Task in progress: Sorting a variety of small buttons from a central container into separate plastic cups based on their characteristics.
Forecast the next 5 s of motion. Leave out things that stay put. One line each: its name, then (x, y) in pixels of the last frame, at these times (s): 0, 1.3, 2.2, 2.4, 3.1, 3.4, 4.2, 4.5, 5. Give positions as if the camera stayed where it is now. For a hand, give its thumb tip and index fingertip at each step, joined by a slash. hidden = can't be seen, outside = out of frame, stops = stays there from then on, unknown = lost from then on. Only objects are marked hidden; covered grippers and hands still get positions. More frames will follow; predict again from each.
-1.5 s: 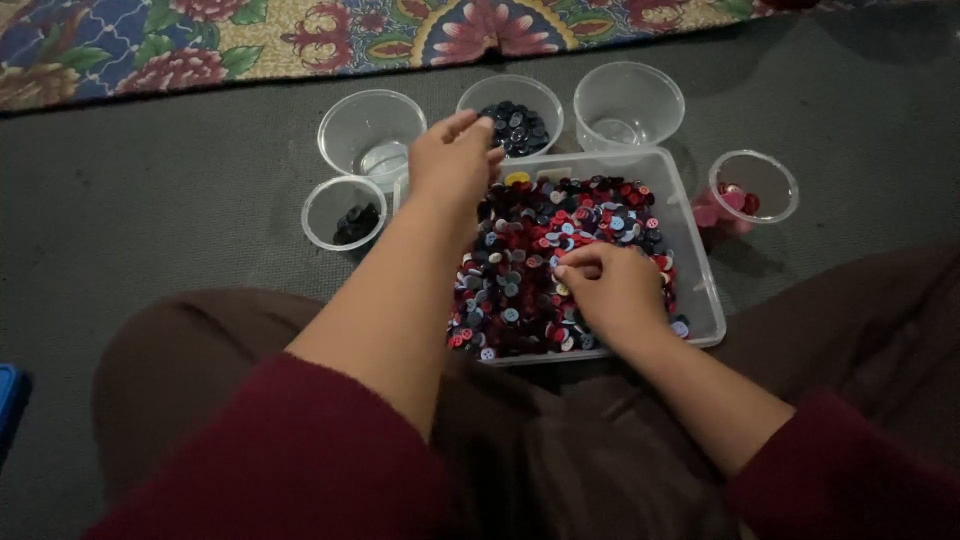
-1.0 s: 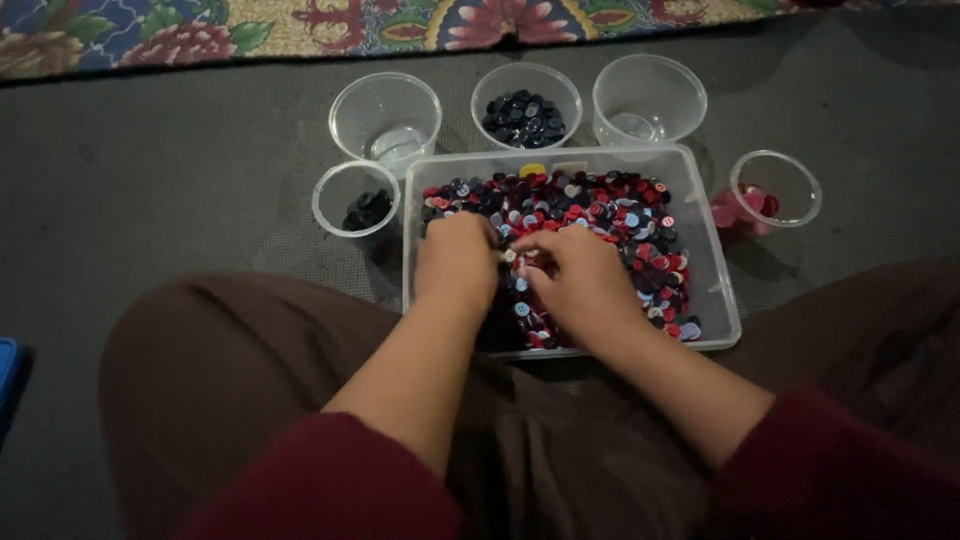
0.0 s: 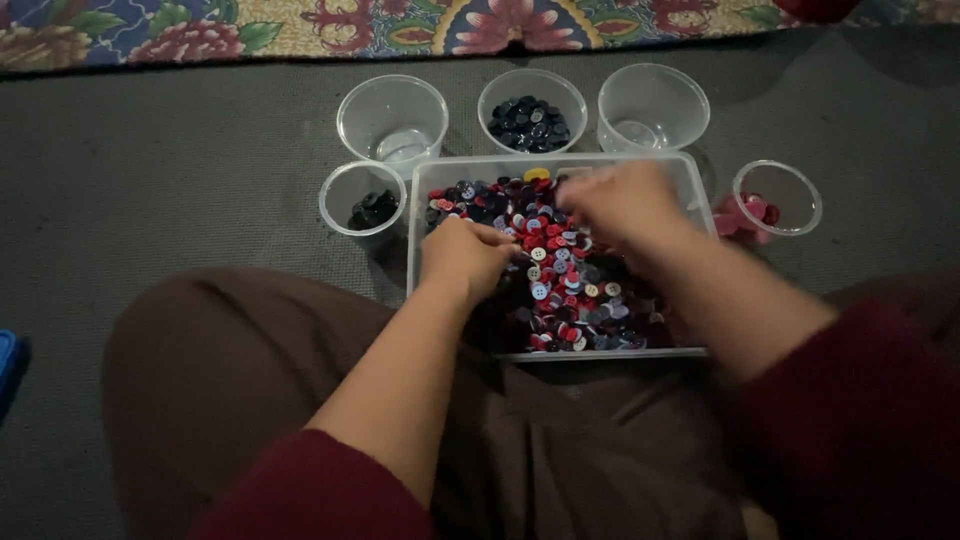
dark navy button: hidden hidden hidden (544, 248) (571, 204) hidden hidden hidden hidden
left hand: (509, 256)/(511, 247) (505, 267)/(511, 248) (515, 257)/(504, 264) (515, 256)/(506, 264) (512, 267)/(507, 263) (513, 268)/(507, 272) (526, 264)/(511, 222) (543, 322)/(537, 304) (567, 343)/(496, 278)
right hand: (558, 191)/(569, 211) (557, 280)/(550, 261) (571, 262)/(568, 249) (556, 258)/(554, 242) (569, 210)/(569, 209) (561, 176)/(584, 145) (586, 272)/(594, 234) (572, 310)/(567, 292) (597, 318)/(617, 279)

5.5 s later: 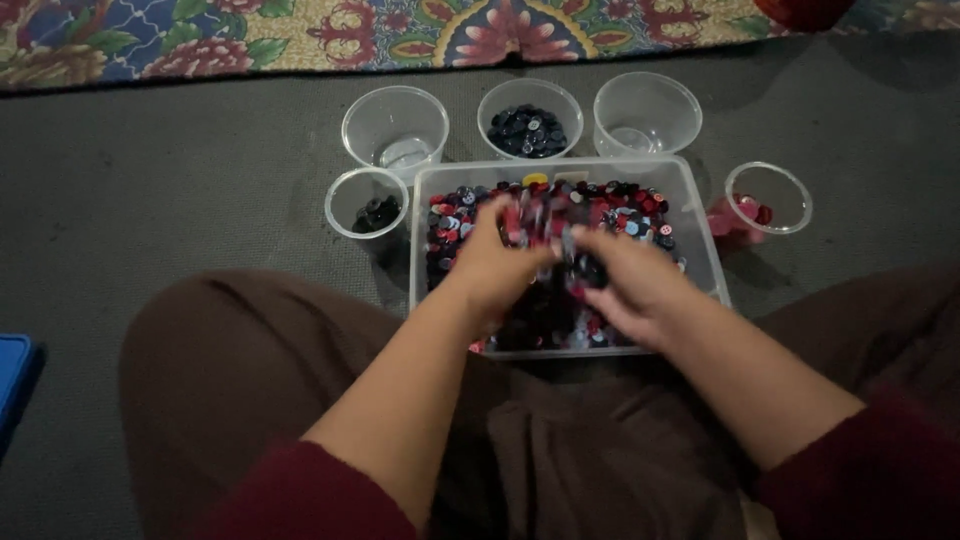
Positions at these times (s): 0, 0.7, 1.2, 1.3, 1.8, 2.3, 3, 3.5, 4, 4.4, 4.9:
dark navy button: hidden hidden hidden (576, 281) (572, 212) hidden hidden hidden hidden hidden hidden
dark navy button: hidden hidden hidden hidden (529, 257) (523, 171) hidden hidden hidden hidden hidden
left hand: (565, 252)/(514, 204) (532, 256)/(528, 253) (541, 255)/(536, 249) (548, 246)/(533, 248) (529, 272)/(523, 267) (529, 181)/(520, 185) (546, 294)/(551, 282) (550, 283)/(555, 268) (542, 267)/(538, 260) (541, 265)/(545, 260) (533, 210)/(532, 222)
right hand: (565, 228)/(584, 231) (601, 281)/(597, 266) (590, 299)/(587, 279) (589, 295)/(583, 277) (565, 221)/(574, 226) (615, 269)/(610, 256) (581, 288)/(582, 272) (596, 274)/(600, 274) (584, 252)/(583, 245) (582, 290)/(584, 279) (598, 269)/(592, 268)

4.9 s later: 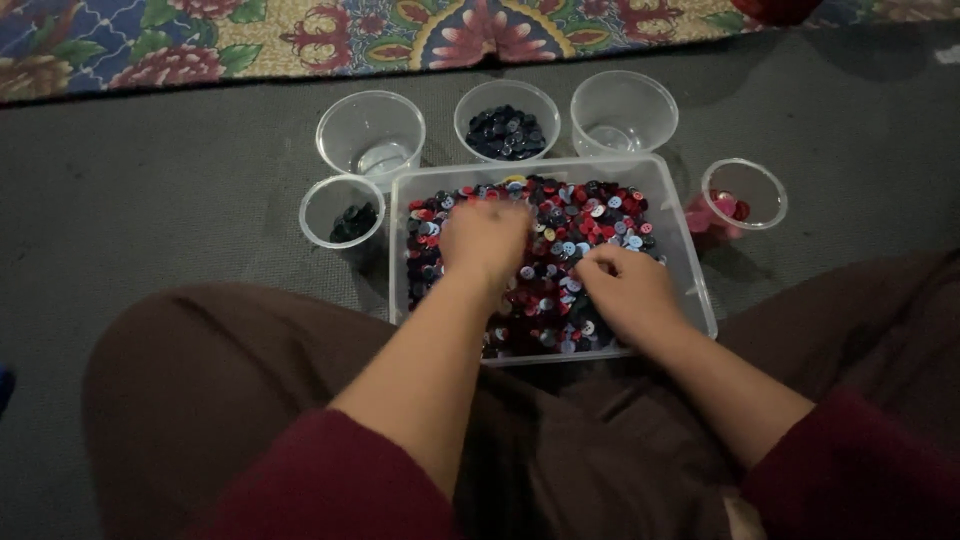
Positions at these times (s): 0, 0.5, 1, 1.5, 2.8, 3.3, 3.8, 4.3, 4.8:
dark navy button: hidden (585, 247) (564, 148) hidden hidden hidden hidden hidden hidden
left hand: (515, 213)/(515, 224) (533, 276)/(524, 258) (533, 282)/(538, 273) (531, 282)/(533, 266) (520, 239)/(504, 231) (537, 289)/(520, 291) (495, 253)/(491, 236) (522, 248)/(511, 231) (523, 256)/(512, 258)
right hand: (583, 270)/(577, 269) (593, 256)/(582, 271) (564, 169)/(556, 176) (560, 276)/(556, 254) (573, 255)/(571, 247) (556, 229)/(564, 205) (556, 246)/(553, 236) (575, 274)/(572, 265) (561, 216)/(564, 215)

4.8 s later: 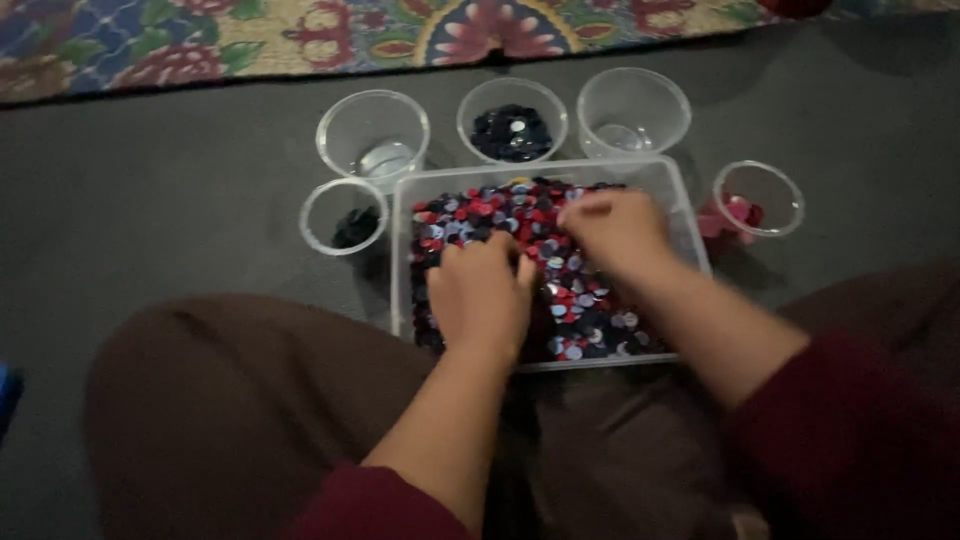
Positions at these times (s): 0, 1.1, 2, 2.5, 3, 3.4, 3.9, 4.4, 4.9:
dark navy button: hidden hidden (498, 276) (518, 212) (552, 118) hidden hidden hidden hidden
dark navy button: hidden hidden hidden hidden hidden hidden (512, 244) (549, 225) hidden
left hand: (524, 264)/(513, 265) (451, 263)/(455, 260) (473, 246)/(470, 251) (481, 253)/(468, 256) (482, 257)/(480, 268) (459, 254)/(454, 259) (477, 239)/(468, 243) (494, 210)/(464, 206) (487, 257)/(483, 245)
right hand: (563, 221)/(566, 220) (564, 253)/(562, 247) (509, 291)/(502, 272) (517, 222)/(519, 214) (559, 117)/(550, 111) (491, 268)/(488, 236) (522, 255)/(521, 241) (551, 228)/(558, 231) (543, 178)/(547, 162)

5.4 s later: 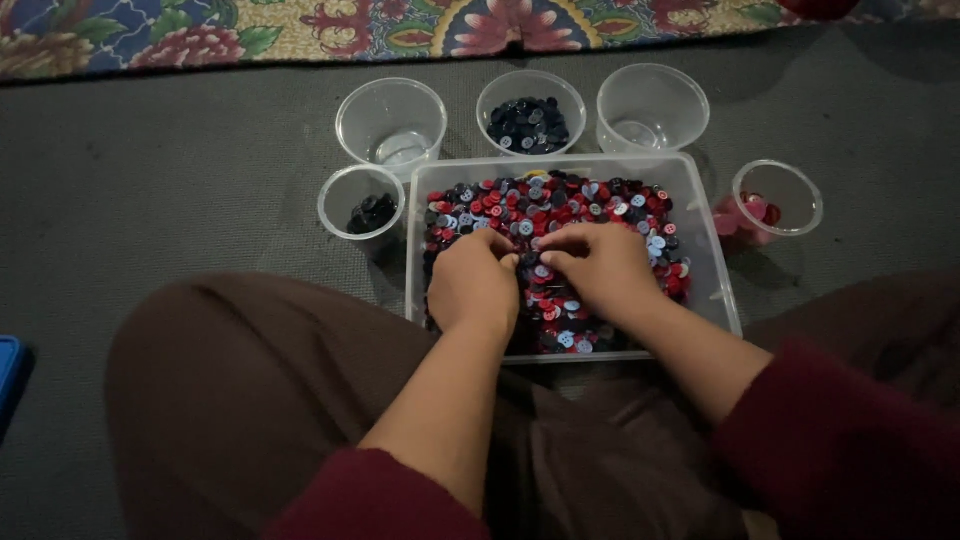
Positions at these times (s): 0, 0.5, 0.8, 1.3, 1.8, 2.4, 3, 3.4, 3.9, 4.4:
handful of mixed buttons: hidden hidden hidden hidden hidden hidden (553, 303) (559, 256) hidden hidden
dark navy button: (538, 251) (581, 219) (577, 210) hidden hidden hidden hidden hidden hidden hidden
left hand: (511, 265)/(508, 260) (522, 253)/(515, 239) (520, 254)/(518, 247) (509, 259)/(501, 262) (527, 187)/(499, 176) (525, 260)/(531, 246) (552, 351)/(490, 293) (519, 259)/(498, 224) (527, 271)/(518, 260) (543, 289)/(549, 276)
right hand: (548, 261)/(542, 247) (586, 234)/(583, 212) (585, 218)/(579, 206) (596, 192)/(604, 181) (580, 265)/(584, 243) (603, 280)/(597, 259) (563, 324)/(589, 299) (611, 238)/(622, 208) (602, 293)/(599, 279) (577, 311)/(570, 299)

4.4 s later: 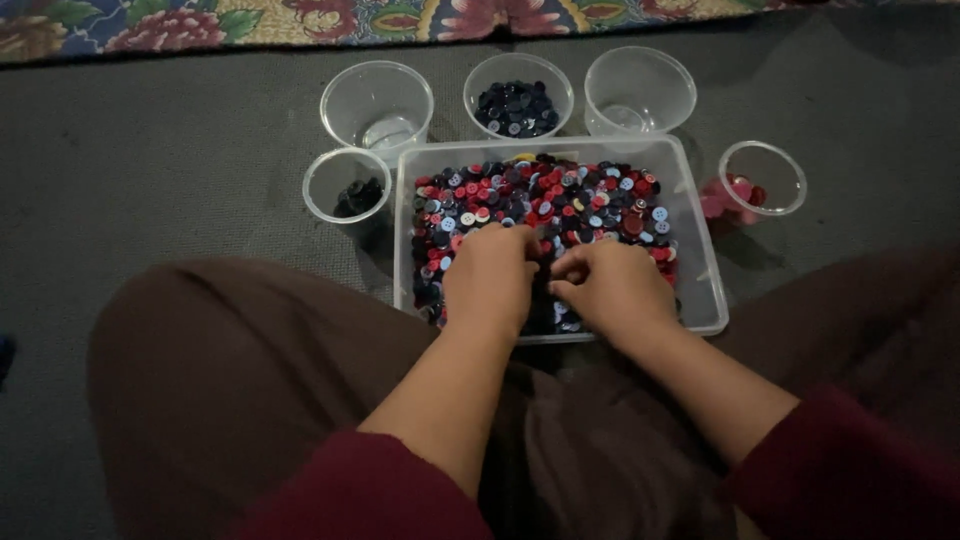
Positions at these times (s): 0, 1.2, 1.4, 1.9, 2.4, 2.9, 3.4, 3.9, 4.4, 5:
dark navy button: hidden (513, 240) (513, 173) hidden hidden hidden hidden hidden hidden hidden
dark navy button: hidden hidden (560, 248) (567, 122) hidden hidden hidden hidden hidden hidden
dark navy button: hidden hidden hidden hidden hidden (560, 250) (561, 145) hidden hidden hidden
dark navy button: hidden hidden hidden hidden hidden (511, 230) (512, 226) (507, 106) hidden hidden
left hand: (529, 272)/(535, 259) (512, 253)/(503, 247) (505, 184)/(501, 189) (512, 251)/(507, 234) (509, 249)/(505, 246) (510, 239)/(501, 240) (513, 238)/(503, 238) (514, 112)/(488, 123) (524, 283)/(532, 273) (516, 260)/(518, 259)
right hand: (563, 293)/(556, 281) (560, 255)/(557, 242) (572, 256)/(569, 248) (571, 131)/(565, 118) (551, 286)/(561, 262) (561, 260)/(566, 256) (556, 157)/(561, 150) (556, 290)/(554, 275) (576, 265)/(579, 264) (553, 271)/(560, 260)

